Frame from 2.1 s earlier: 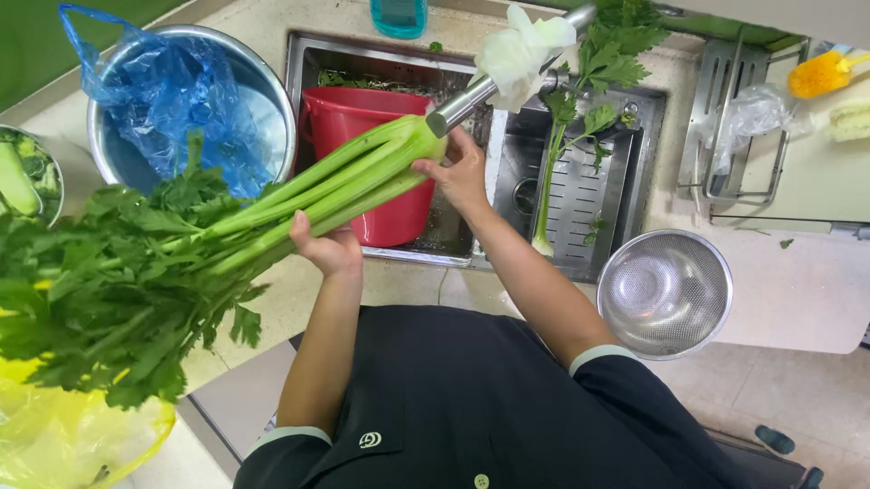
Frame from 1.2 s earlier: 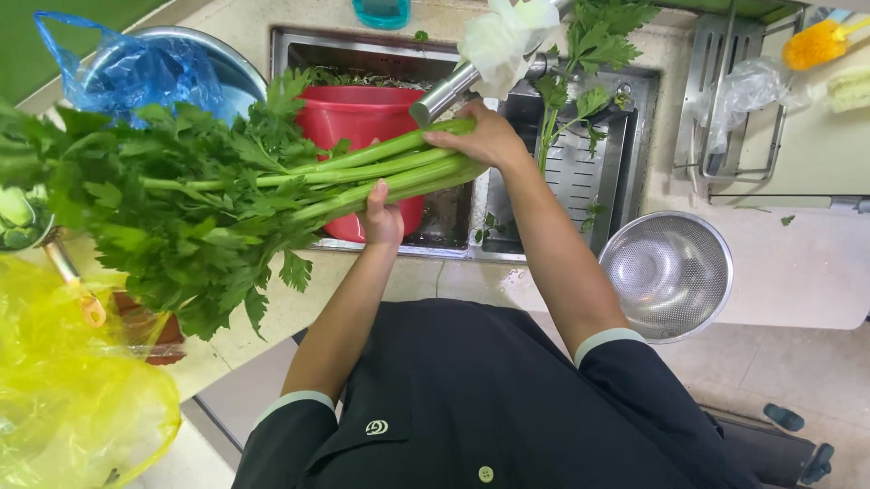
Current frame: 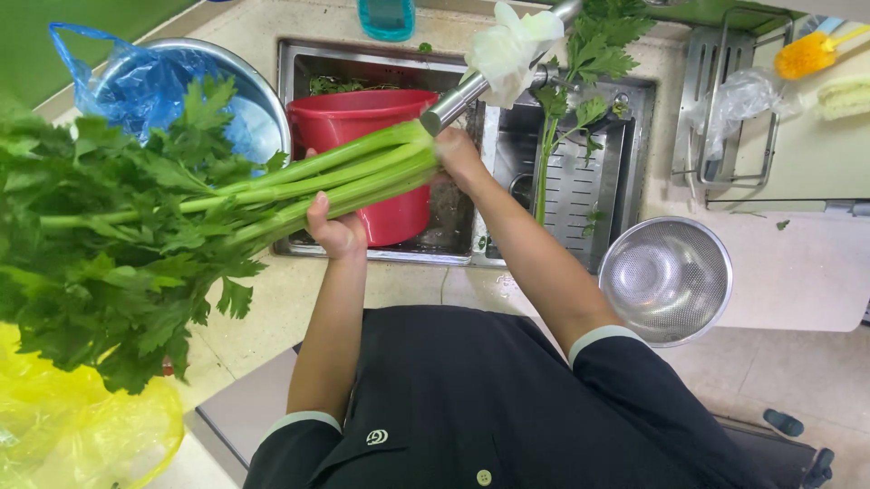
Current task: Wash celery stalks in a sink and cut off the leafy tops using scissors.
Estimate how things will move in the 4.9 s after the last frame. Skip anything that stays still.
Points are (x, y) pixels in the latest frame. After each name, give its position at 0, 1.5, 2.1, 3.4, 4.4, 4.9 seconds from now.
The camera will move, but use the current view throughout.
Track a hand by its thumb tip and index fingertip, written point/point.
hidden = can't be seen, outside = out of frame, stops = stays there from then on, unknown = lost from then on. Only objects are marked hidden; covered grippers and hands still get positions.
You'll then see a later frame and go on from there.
celery bunch: (224, 215) (224, 240) (247, 232) (101, 355) (47, 381) (29, 409)
red plastic bucket: (367, 149) (367, 149) (367, 149) (329, 163) (380, 173) (361, 171)
left hand: (322, 199)/(302, 157) (312, 220)/(284, 176) (324, 210)/(293, 165) (224, 308)/(170, 284) (132, 352)/(90, 313) (94, 378)/(55, 332)
right hand: (424, 124)/(416, 136) (437, 127)/(412, 133) (451, 111)/(425, 116) (387, 138)/(411, 137) (506, 172)/(482, 182) (484, 170)/(458, 163)

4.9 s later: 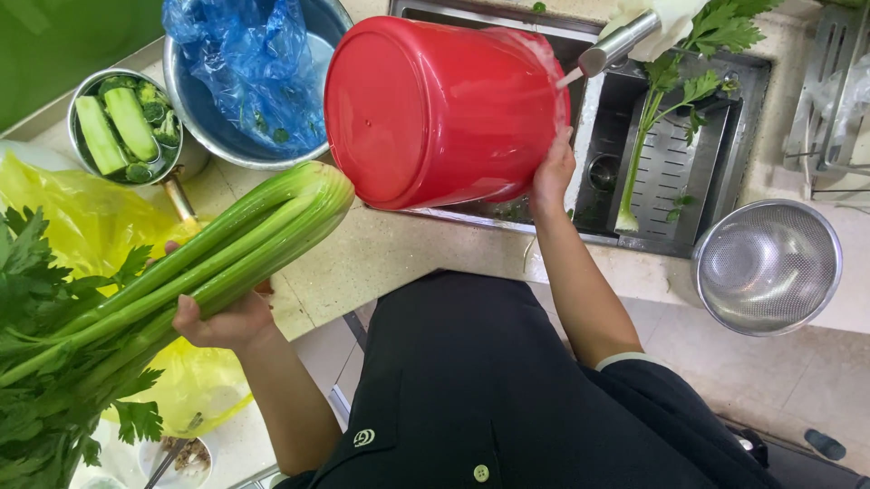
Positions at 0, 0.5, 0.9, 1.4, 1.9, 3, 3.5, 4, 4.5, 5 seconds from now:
celery bunch: (129, 319) (146, 303) (182, 283) (209, 266) (193, 246) (156, 255) (172, 275) (170, 285) (169, 298) (169, 298)
red plastic bucket: (449, 115) (475, 128) (532, 117) (518, 134) (505, 149) (489, 143) (485, 155) (490, 153) (488, 152) (476, 157)
single leafy celery stalk: (654, 98) (654, 98) (654, 98) (654, 98) (654, 98) (654, 98) (654, 98) (654, 98) (654, 98) (634, 82)
left hand: (181, 299)/(150, 253) (227, 286)/(186, 245) (274, 268)/(219, 235) (271, 261)/(233, 213) (266, 249)/(215, 208) (241, 259)/(221, 252) (234, 260)/(228, 261) (246, 268)/(221, 280) (418, 226)/(403, 197) (429, 197)/(384, 168)
right hand: (570, 131)/(540, 122) (565, 150)/(567, 140) (521, 170)/(552, 156) (506, 222)/(505, 209) (493, 250)/(491, 219) (487, 240)/(497, 199) (488, 249)/(494, 205) (497, 220)/(498, 205) (506, 207)/(507, 193) (603, 187)/(607, 174)

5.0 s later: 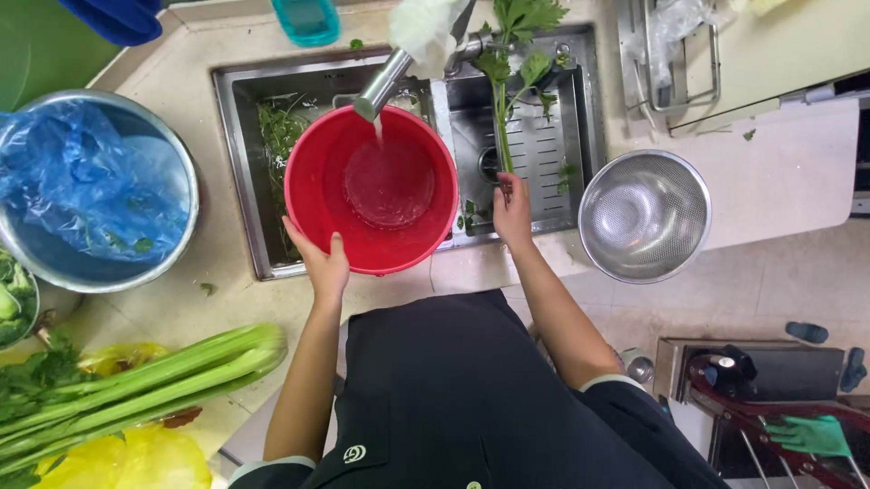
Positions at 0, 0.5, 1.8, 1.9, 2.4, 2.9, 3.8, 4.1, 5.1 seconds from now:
red plastic bucket: (372, 187) (391, 186) (361, 177) (375, 172) (366, 169) (387, 158) (390, 188) (391, 180) (403, 159)
single leafy celery stalk: (499, 95) (522, 104) (548, 135) (546, 144) (533, 147) (392, 137) (314, 203) (326, 226) (301, 249)
left hand: (337, 234)/(284, 216) (337, 228)/(306, 188) (361, 250)/(314, 205) (365, 246)/(330, 205) (375, 239)/(372, 215) (397, 249)/(412, 234) (381, 227)/(374, 195) (375, 225)/(374, 213) (332, 257)/(321, 237)
right hand: (497, 190)/(497, 178) (520, 204)/(525, 203) (483, 245)/(485, 245) (486, 247)/(488, 247) (465, 257)/(479, 250) (432, 234)/(438, 217) (437, 218)/(428, 201) (437, 219)/(445, 179) (474, 169)/(474, 160)

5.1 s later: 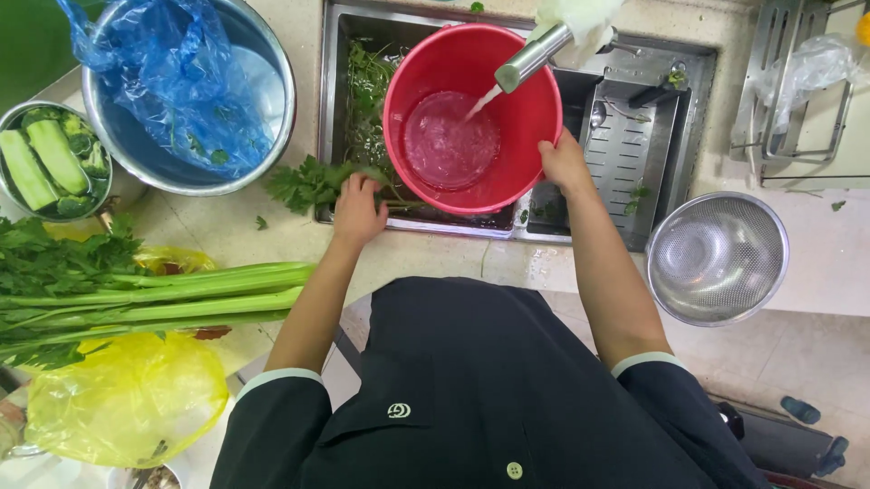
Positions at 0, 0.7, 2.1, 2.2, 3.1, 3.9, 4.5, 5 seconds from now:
red plastic bucket: (472, 120) (487, 102) (461, 119) (460, 125) (480, 118) (510, 82) stops
single leafy celery stalk: (356, 194) (369, 199) (328, 256) (334, 252) (408, 177) (412, 148) (410, 148) (409, 162)
left hand: (385, 207)/(378, 185) (409, 220)/(397, 207) (273, 307)/(271, 291) (283, 296)/(285, 277) (420, 196)/(402, 185) (422, 156)/(419, 159) (423, 156)/(421, 161) (412, 178)/(412, 168)
right hand: (544, 140)/(545, 131) (546, 138)/(549, 138) (526, 151)/(531, 136) (524, 153)/(530, 136) (536, 155)/(542, 144) outside outside (588, 181)/(610, 165)

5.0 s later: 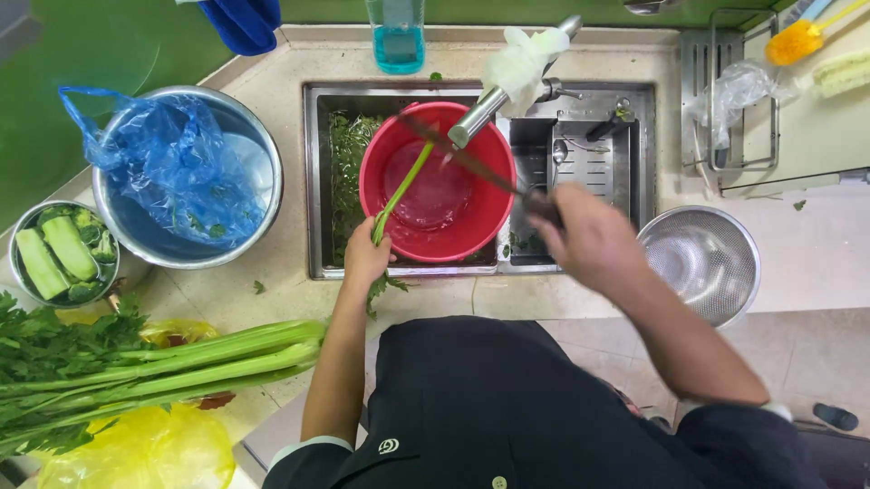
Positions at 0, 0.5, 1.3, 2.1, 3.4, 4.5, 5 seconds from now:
single leafy celery stalk: (382, 220) (385, 234) (387, 246) (390, 251) (440, 216) (397, 246) (387, 249)
dark kitchen knife: (483, 170) (441, 198) (440, 215) (442, 213) (518, 201) (450, 214) (446, 224)
left hand: (387, 235)/(386, 225) (390, 248)/(385, 233) (402, 251)/(390, 249) (387, 250)/(383, 249) (464, 208)/(452, 207) (412, 236)/(401, 235) (409, 236)/(398, 236)
right hand: (534, 225)/(551, 208) (462, 236)/(472, 228) (462, 242)/(470, 238) (465, 247)/(474, 239) (527, 238)/(536, 232) (474, 248)/(482, 242) (471, 254)/(480, 250)

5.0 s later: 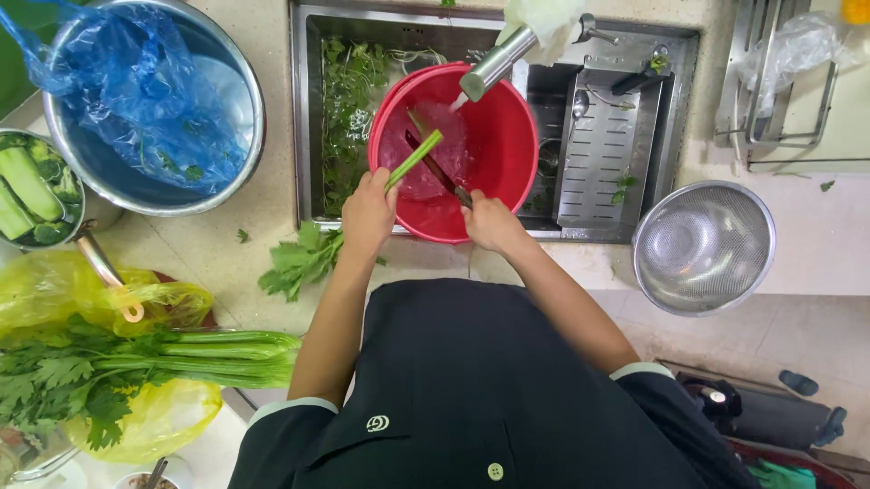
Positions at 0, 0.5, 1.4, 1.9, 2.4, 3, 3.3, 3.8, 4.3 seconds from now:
red plastic bucket: (453, 152) (453, 152) (453, 152) (453, 152) (453, 152) (453, 152) (453, 152) (393, 104) (411, 108)
single leafy celery stalk: (374, 197) (368, 196) (356, 184) (357, 176) (356, 183) (351, 196) (355, 203) (290, 185) (317, 159)
dark kitchen knife: (440, 173) (451, 160) (427, 163) (438, 166) (432, 173) (433, 180) (437, 182) (456, 168) (485, 158)
left hand: (398, 184)/(386, 184) (397, 191)/(384, 170) (384, 178)/(376, 154) (407, 167)/(397, 148) (411, 167)/(396, 154) (402, 159)/(393, 155) (409, 160)/(401, 161) (341, 143)/(320, 128) (340, 115)/(325, 117)
right hand: (465, 208)/(475, 204) (473, 216)/(482, 207) (454, 216)/(458, 208) (459, 218)/(464, 206) (454, 220)/(461, 212) (447, 205)/(456, 201) (442, 197)/(451, 195) (458, 184)/(467, 184) (505, 193)/(512, 186)

